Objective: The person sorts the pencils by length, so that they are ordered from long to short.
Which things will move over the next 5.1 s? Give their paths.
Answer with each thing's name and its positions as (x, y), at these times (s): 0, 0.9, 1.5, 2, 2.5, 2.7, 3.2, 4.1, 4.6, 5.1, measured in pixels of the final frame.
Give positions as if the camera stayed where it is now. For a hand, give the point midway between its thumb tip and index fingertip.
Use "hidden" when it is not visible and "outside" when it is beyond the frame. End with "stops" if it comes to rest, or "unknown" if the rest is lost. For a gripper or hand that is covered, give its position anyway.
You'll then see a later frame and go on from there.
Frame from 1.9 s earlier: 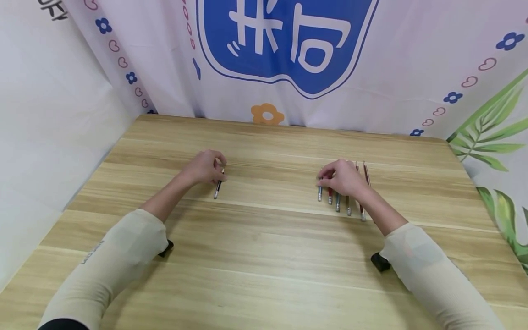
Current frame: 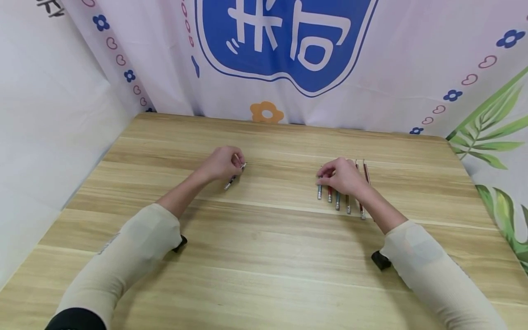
short black pencil: (235, 176) (249, 175) (261, 178) (274, 179) (285, 181) (289, 182) (295, 182) (303, 182) (307, 183) (309, 183)
left hand: (233, 169) (250, 168) (261, 169) (274, 171) (284, 173) (288, 173) (293, 175) (301, 176) (303, 177) (307, 177)

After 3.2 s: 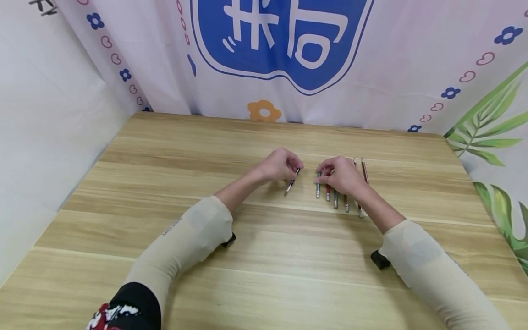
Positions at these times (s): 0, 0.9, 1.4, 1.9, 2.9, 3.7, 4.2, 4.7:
short black pencil: (293, 181) (301, 181) (305, 182) (307, 182) (307, 182) (309, 183) (309, 183) hidden
left hand: (291, 174) (299, 175) (302, 176) stops

